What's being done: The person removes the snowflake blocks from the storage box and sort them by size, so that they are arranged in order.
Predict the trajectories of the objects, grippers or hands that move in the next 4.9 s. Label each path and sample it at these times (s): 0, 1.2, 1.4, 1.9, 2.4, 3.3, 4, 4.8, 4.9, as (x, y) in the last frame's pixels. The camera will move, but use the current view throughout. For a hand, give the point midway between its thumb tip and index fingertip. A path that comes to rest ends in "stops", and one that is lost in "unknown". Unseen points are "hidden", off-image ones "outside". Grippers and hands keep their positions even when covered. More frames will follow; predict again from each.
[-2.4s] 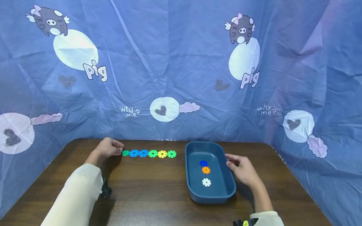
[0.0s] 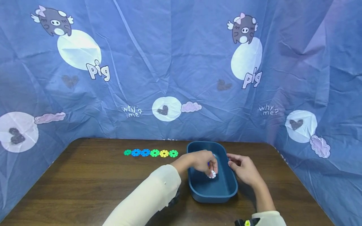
white snowflake block: (212, 175) (144, 142) (133, 143) (120, 149) (120, 152) stops
left hand: (210, 172) (144, 140) (133, 141) (119, 147) (118, 149) (142, 138) (183, 145) (206, 163) (206, 164)

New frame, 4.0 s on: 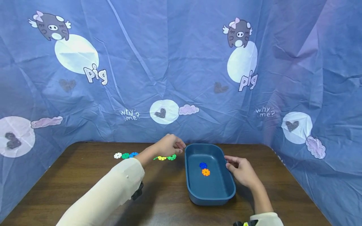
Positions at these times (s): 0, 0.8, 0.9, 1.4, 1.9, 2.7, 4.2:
orange snowflake block: (206, 172) (206, 172) (206, 172) (207, 173) (209, 175) (210, 175) (169, 141)
left hand: (181, 148) (204, 165) (204, 166) (205, 169) (206, 172) (206, 173) (167, 138)

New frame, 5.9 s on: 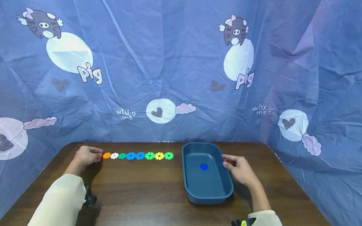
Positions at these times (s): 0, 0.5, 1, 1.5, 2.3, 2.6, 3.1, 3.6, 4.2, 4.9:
dark blue snowflake block: (204, 166) (204, 166) (204, 166) (204, 166) (205, 168) (206, 166) (191, 147) (154, 145) (127, 150) (99, 154)
left hand: (103, 152) (135, 133) (175, 136) (200, 156) (202, 165) (203, 162) (187, 145) (152, 142) unknown

